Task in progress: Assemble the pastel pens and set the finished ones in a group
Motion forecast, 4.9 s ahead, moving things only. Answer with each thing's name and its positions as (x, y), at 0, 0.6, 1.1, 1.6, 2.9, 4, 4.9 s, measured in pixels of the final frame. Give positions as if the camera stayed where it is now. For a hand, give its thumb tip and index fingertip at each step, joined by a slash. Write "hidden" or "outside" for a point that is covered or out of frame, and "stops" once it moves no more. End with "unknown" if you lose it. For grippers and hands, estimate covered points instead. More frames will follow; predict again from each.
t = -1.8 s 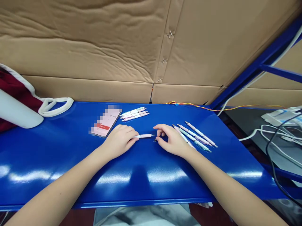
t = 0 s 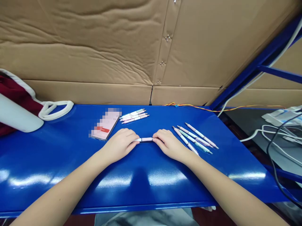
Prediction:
pastel pink pen: (141, 139) (141, 140) (142, 140) (141, 140) (147, 136) hidden (183, 141)
pastel pink pen: (136, 119) (136, 119) (136, 119) (136, 119) (136, 119) (134, 122) (142, 139)
left hand: (139, 142)/(140, 141) (139, 142)/(140, 141) (139, 142)/(140, 140) (139, 141)/(140, 140) (137, 138)/(136, 137) (129, 127)/(131, 123) (140, 140)/(140, 139)
right hand: (154, 139)/(152, 141) (153, 140)/(151, 139) (153, 140)/(153, 141) (152, 141)/(152, 144) (160, 134)/(159, 138) (164, 130)/(168, 130) (155, 140)/(154, 141)

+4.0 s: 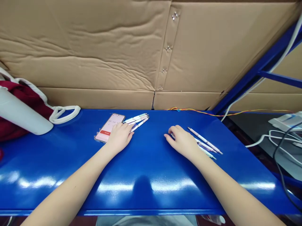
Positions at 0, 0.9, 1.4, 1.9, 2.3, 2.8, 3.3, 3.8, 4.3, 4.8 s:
pastel pink pen: (137, 126) (144, 143) (145, 147) (142, 147) (142, 147) (143, 148) (143, 149) (141, 147) (135, 141) (130, 142)
small metal pen tip: hidden hidden hidden hidden hidden hidden hidden (158, 146) (157, 144) (151, 150)
left hand: (132, 131)/(134, 127) (143, 143)/(142, 143) (145, 149)/(144, 148) (144, 149)/(143, 147) (144, 149)/(143, 149) (144, 150)/(144, 150) (144, 150)/(144, 150) (143, 148)/(143, 147) (140, 142)/(139, 140) (149, 151)/(149, 150)
right hand: (167, 134)/(170, 135) (157, 144)/(156, 146) (157, 148)/(158, 151) (155, 147)/(155, 150) (154, 149)/(154, 150) (156, 148)/(154, 150) (155, 149)/(153, 152) (160, 146)/(157, 147) (158, 145)/(156, 145) (152, 151)/(152, 152)

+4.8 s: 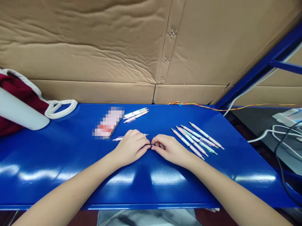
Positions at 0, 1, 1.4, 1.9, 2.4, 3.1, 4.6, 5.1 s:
pastel pink pen: (129, 137) (133, 137) (136, 137) (139, 138) (139, 139) (140, 141) (142, 138) (143, 139)
small metal pen tip: (151, 146) (150, 149) (157, 137) (154, 132) (154, 132) (154, 132) (155, 137) (157, 137)
left hand: (150, 146)/(149, 145) (133, 139)/(132, 136) (135, 139)/(135, 138) (136, 139)/(136, 139) (136, 140)/(136, 140) (137, 141)/(139, 141) (137, 141)/(138, 140) (139, 141)/(140, 139)
right hand: (152, 147)/(152, 147) (153, 148)/(152, 147) (161, 136)/(160, 137) (160, 137)/(159, 137) (160, 137)/(159, 138) (158, 136)/(155, 135) (155, 138)/(155, 137) (156, 134)/(158, 142)

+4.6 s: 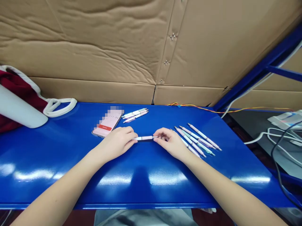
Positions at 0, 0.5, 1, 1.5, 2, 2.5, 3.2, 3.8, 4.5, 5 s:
pastel pink pen: (141, 138) (143, 139) (144, 138) (143, 137) (144, 139) (143, 138) (144, 139) (145, 140) (150, 140) hidden
left hand: (137, 141)/(137, 139) (138, 141)/(140, 139) (139, 141)/(141, 139) (138, 140)/(140, 138) (139, 140)/(140, 139) (139, 140)/(140, 139) (139, 141)/(140, 140) (139, 140)/(141, 140) (146, 145)/(146, 146) (129, 124)/(129, 121)
right hand: (155, 139)/(154, 137) (156, 135)/(157, 142) (156, 136)/(157, 140) (155, 138)/(157, 137) (157, 135)/(158, 144) (156, 137)/(156, 139) (155, 139)/(153, 141) (157, 139)/(156, 143) (159, 133)/(160, 138) (168, 134)/(170, 136)

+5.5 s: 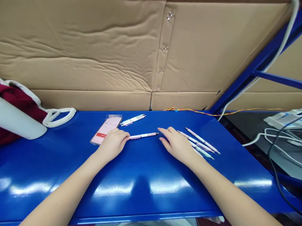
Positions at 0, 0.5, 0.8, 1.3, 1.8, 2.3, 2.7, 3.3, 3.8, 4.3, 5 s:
pastel pink pen: (141, 136) (145, 142) (141, 150) (142, 152) (141, 151) (141, 151) (141, 150) (139, 148) (135, 146) stops
small metal pen tip: (158, 133) hidden hidden hidden hidden hidden (153, 150) (158, 147) (152, 148) (149, 153) (146, 156)
left hand: (129, 136)/(130, 138) (137, 148)/(136, 138) (141, 151)/(141, 151) (141, 154)/(140, 155) (141, 152)/(141, 154) (140, 153)/(142, 152) (140, 153)/(143, 150) (139, 150)/(140, 149) (140, 148)/(139, 143) (146, 154)/(145, 155) (134, 148)/(134, 141)
right hand: (162, 137)/(159, 129) (159, 140)/(159, 146) (154, 148)/(154, 158) (153, 156)/(154, 154) (154, 150)/(153, 156) (154, 152)/(153, 155) (155, 152)/(154, 152) (161, 147)/(157, 148) (153, 149)/(151, 148) (152, 155)/(150, 155) (151, 154)/(143, 154)

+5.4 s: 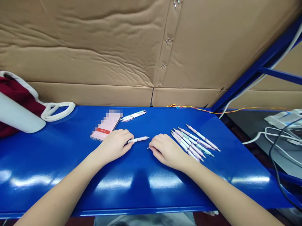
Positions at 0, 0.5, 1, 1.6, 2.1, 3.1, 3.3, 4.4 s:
pastel pink pen: (134, 140) (138, 140) (140, 142) (141, 144) (137, 141) (141, 145) (142, 144) (143, 142)
small metal pen tip: (147, 152) (147, 152) hidden hidden (158, 147) (154, 145) (154, 143) (155, 142)
left hand: (133, 142)/(133, 141) (134, 143)/(135, 142) (136, 144)/(136, 144) (137, 146)/(137, 145) (134, 142)/(135, 143) (138, 147)/(138, 147) (137, 146)/(138, 145) (139, 143)/(140, 143)
right hand: (153, 147)/(151, 149) (160, 140)/(157, 143) (158, 142)/(154, 144) (156, 143)/(153, 142) (160, 146)/(158, 146) (154, 146)/(153, 147) (153, 145)/(154, 144) (155, 141)/(156, 148)

